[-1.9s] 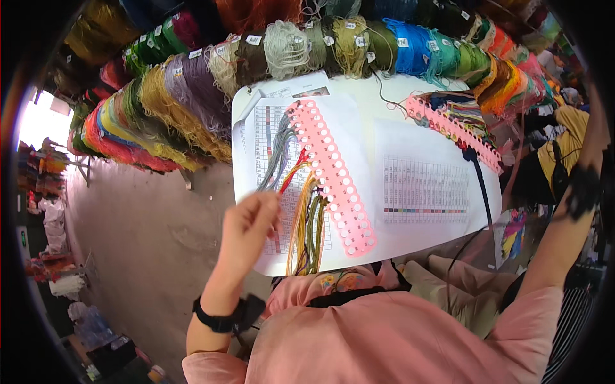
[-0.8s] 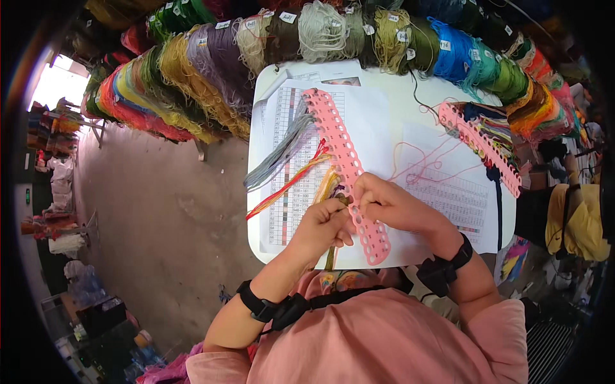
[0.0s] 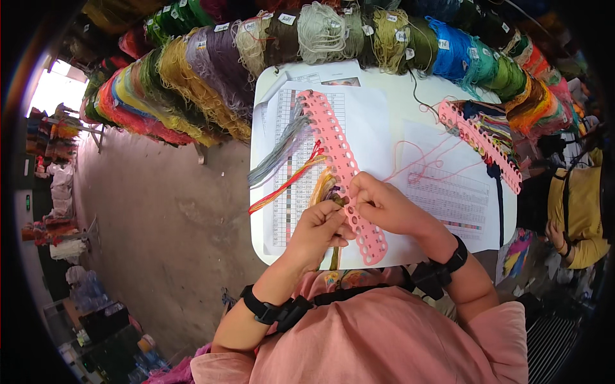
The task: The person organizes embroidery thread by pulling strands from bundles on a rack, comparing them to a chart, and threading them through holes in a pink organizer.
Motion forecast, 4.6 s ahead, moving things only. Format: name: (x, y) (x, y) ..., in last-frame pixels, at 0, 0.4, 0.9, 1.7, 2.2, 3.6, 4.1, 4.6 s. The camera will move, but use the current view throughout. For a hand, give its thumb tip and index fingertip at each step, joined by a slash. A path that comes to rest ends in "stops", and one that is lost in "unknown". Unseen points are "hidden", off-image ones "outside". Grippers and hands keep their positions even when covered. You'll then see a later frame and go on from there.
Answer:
pink thread organizer with gray, red, yellow and green strands: (343, 177) (341, 176) (337, 172) (340, 201) (429, 243) (397, 114) stops
pink embroidery thread strand: (418, 167) (406, 170) (312, 221) (337, 254) (353, 275) hidden hidden hidden
left hand: (343, 210)/(347, 218) (326, 217)/(331, 220) (257, 230)/(262, 234) (274, 197)/(289, 185) (280, 202)/(300, 182) (268, 193)/(280, 178) (306, 173)/(300, 162) (322, 185)/(319, 169)
right hand: (360, 208)/(357, 197) (359, 217)/(360, 205) (352, 228)/(354, 209) (362, 256)/(377, 243) (401, 298)/(417, 270) (391, 186)/(394, 178) unknown

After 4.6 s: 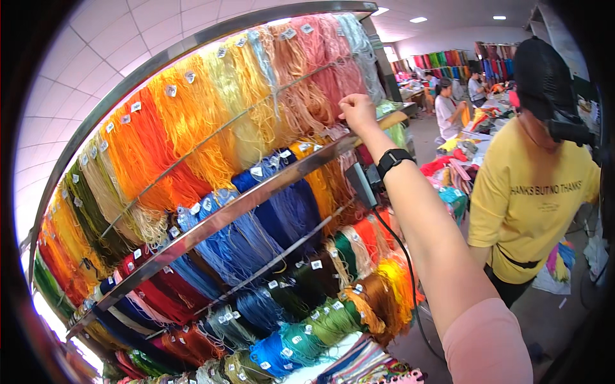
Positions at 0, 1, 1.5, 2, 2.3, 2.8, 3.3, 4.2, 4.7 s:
pink embroidery thread strand: hidden hidden (358, 88) (354, 80) (345, 104) (207, 346) hidden hidden hidden
right hand: (342, 103)/(339, 106) (340, 104)/(341, 102) (351, 95)/(353, 95) (360, 88)/(359, 90) (346, 109)/(345, 112) outside unknown

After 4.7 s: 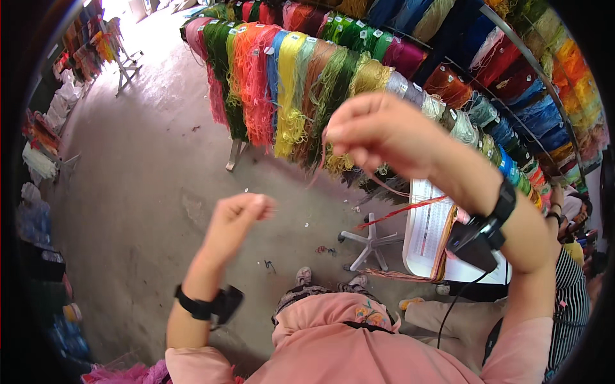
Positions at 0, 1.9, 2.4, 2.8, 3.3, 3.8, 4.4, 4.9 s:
pink embroidery thread strand: (325, 149) hidden (505, 161) (480, 212) (470, 212) stops
left hand: (259, 205)/(267, 199) (183, 274)/(183, 277) (324, 220)/(331, 228) (453, 261)/(451, 264) (440, 231)/(439, 233) (437, 236)/(439, 240) (446, 228)/(447, 231) (443, 231)/(442, 235)

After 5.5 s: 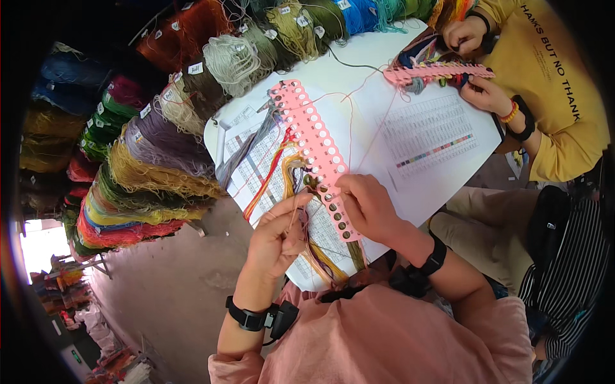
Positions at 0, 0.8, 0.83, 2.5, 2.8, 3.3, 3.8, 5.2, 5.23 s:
pink thread organizer with gray, red, yellow and green strands: (321, 159) (313, 168) (311, 169) (314, 178) (318, 171) (322, 170) (321, 172) (314, 170) (312, 172)
pink embroidery thread strand: (350, 149) (235, 250) (235, 252) (284, 243) (317, 212) (302, 213) (298, 211) (321, 210) (320, 211)
left hand: (297, 216)/(309, 194) (144, 280)/(150, 286) (143, 286)/(149, 290) (267, 267)/(279, 260) (334, 254)/(343, 236) (296, 258)/(298, 254) (273, 247)/(270, 242) (299, 226)/(309, 220) (307, 229)/(316, 221)
right hand: (346, 195)/(343, 186) (330, 220)/(323, 200) (331, 219)/(324, 200) (557, 261)/(567, 245) (347, 191)/(345, 178) (330, 203)/(331, 196) (333, 204)/(331, 200) (336, 219)/(340, 216) (336, 220)/(340, 216)

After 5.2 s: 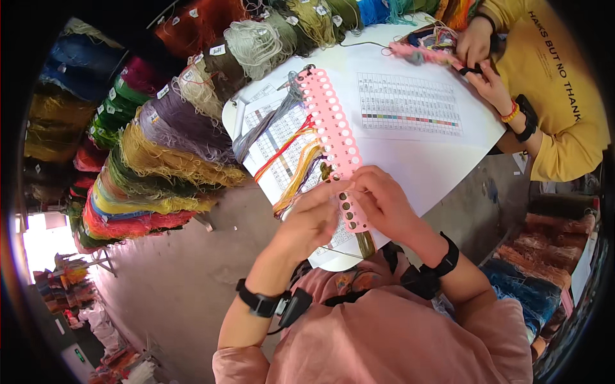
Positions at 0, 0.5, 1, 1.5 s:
pink thread organizer with gray, red, yellow and green strands: (336, 147) (336, 147) (337, 148) (312, 197)
pink embroidery thread strand: (344, 186) (253, 223) hidden hidden
printed thread color chart: (297, 168) (297, 168) (303, 180) (315, 202)
left hand: (332, 203)/(341, 196) (167, 254)/(170, 255) (266, 180)/(267, 174) (281, 207)/(285, 201)
right hand: (358, 196)/(362, 192) (349, 209)/(355, 193) (352, 208)/(367, 177) (366, 255)/(363, 245)

